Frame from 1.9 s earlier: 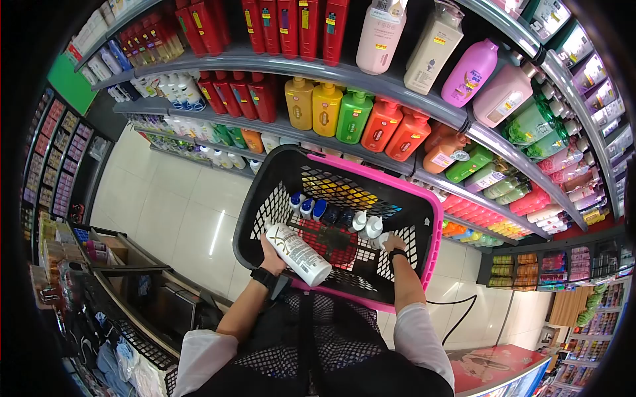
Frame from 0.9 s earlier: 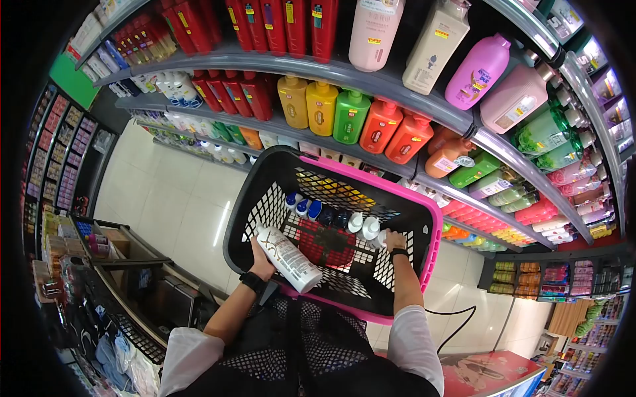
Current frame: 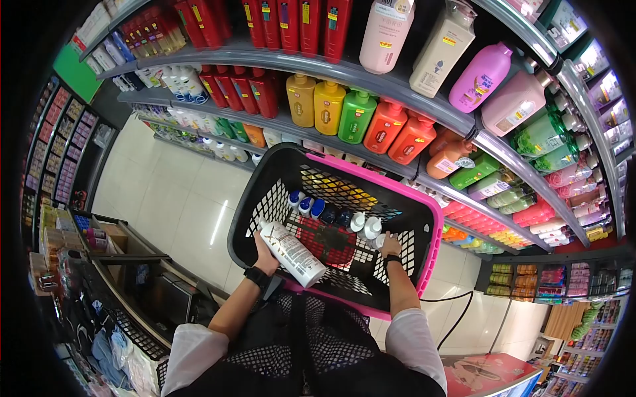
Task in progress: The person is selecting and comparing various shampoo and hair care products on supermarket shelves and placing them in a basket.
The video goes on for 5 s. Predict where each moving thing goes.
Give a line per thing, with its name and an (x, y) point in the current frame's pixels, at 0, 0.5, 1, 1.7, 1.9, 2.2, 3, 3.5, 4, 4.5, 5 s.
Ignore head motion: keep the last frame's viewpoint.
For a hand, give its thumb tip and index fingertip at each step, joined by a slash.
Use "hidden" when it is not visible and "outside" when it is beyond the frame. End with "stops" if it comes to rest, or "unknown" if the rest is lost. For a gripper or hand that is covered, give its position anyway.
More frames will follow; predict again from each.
large white bottle with gold pattern: (293, 254) (293, 254) (294, 257) (343, 257) (359, 257) (364, 268) (366, 265) (374, 257) (372, 272) (372, 272) hidden
left hand: (259, 227)/(278, 223) (256, 227)/(277, 226) (279, 236)/(287, 224) (303, 283)/(313, 260) (245, 326)/(258, 308) outside (233, 262)/(217, 244) (234, 255)/(239, 253) (233, 275)/(251, 274) (234, 281)/(257, 284) (186, 292)/(189, 290)
right hand: (382, 246)/(387, 234) (326, 227)/(330, 216) (276, 239)/(282, 215) (342, 263)/(342, 246) (356, 262)/(356, 248) (360, 270)/(364, 255) (368, 268)/(378, 256) (373, 261)/(384, 250) (316, 302)/(316, 291) (287, 324)/(290, 307) (183, 308)/(181, 293)

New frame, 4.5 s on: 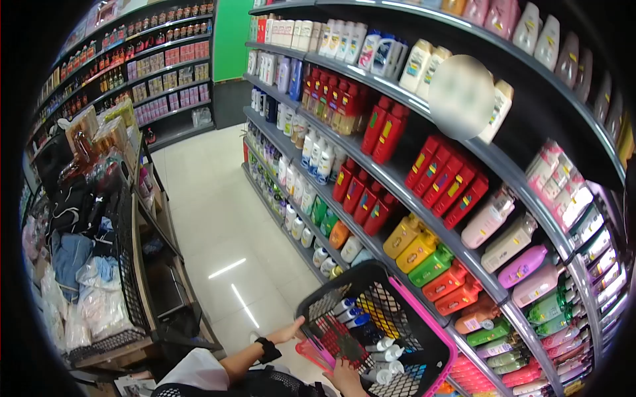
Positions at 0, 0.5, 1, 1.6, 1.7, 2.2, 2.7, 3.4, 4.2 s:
left hand: (302, 318)/(308, 333) (225, 295)/(225, 295) (178, 295)/(181, 298) (179, 252)/(179, 256) (183, 236)/(182, 240) (227, 193)/(228, 195) (277, 125)/(278, 126) (297, 111)/(298, 112) (295, 114)/(296, 114)
right hand: (326, 373)/(339, 361) (233, 305)/(239, 293) (190, 299)/(192, 291) (175, 233)/(175, 227) (181, 216)/(182, 211) (237, 195)/(242, 194) (266, 167)/(271, 168) (274, 156)/(279, 157) (272, 155)/(276, 156)

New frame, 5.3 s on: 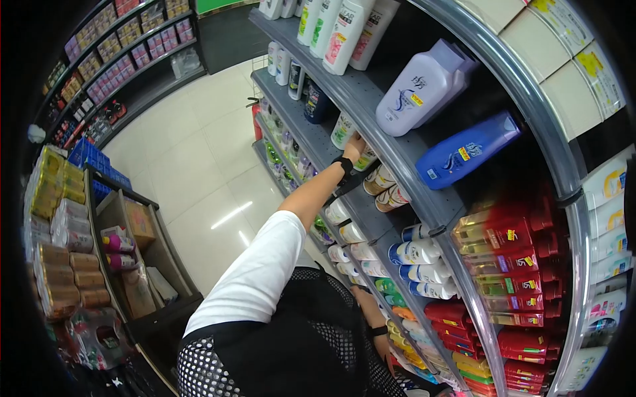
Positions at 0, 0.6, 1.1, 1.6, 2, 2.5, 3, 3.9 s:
left hand: (368, 133)/(368, 132) (372, 136)/(376, 138) (373, 133)/(378, 134) (369, 134)/(372, 134) (378, 153)/(371, 139) (381, 160)/(372, 140) (374, 153)/(366, 139) (358, 120)/(358, 112)
right hand: (357, 298)/(352, 289) (359, 299)/(358, 291) (363, 300)/(366, 292) stops

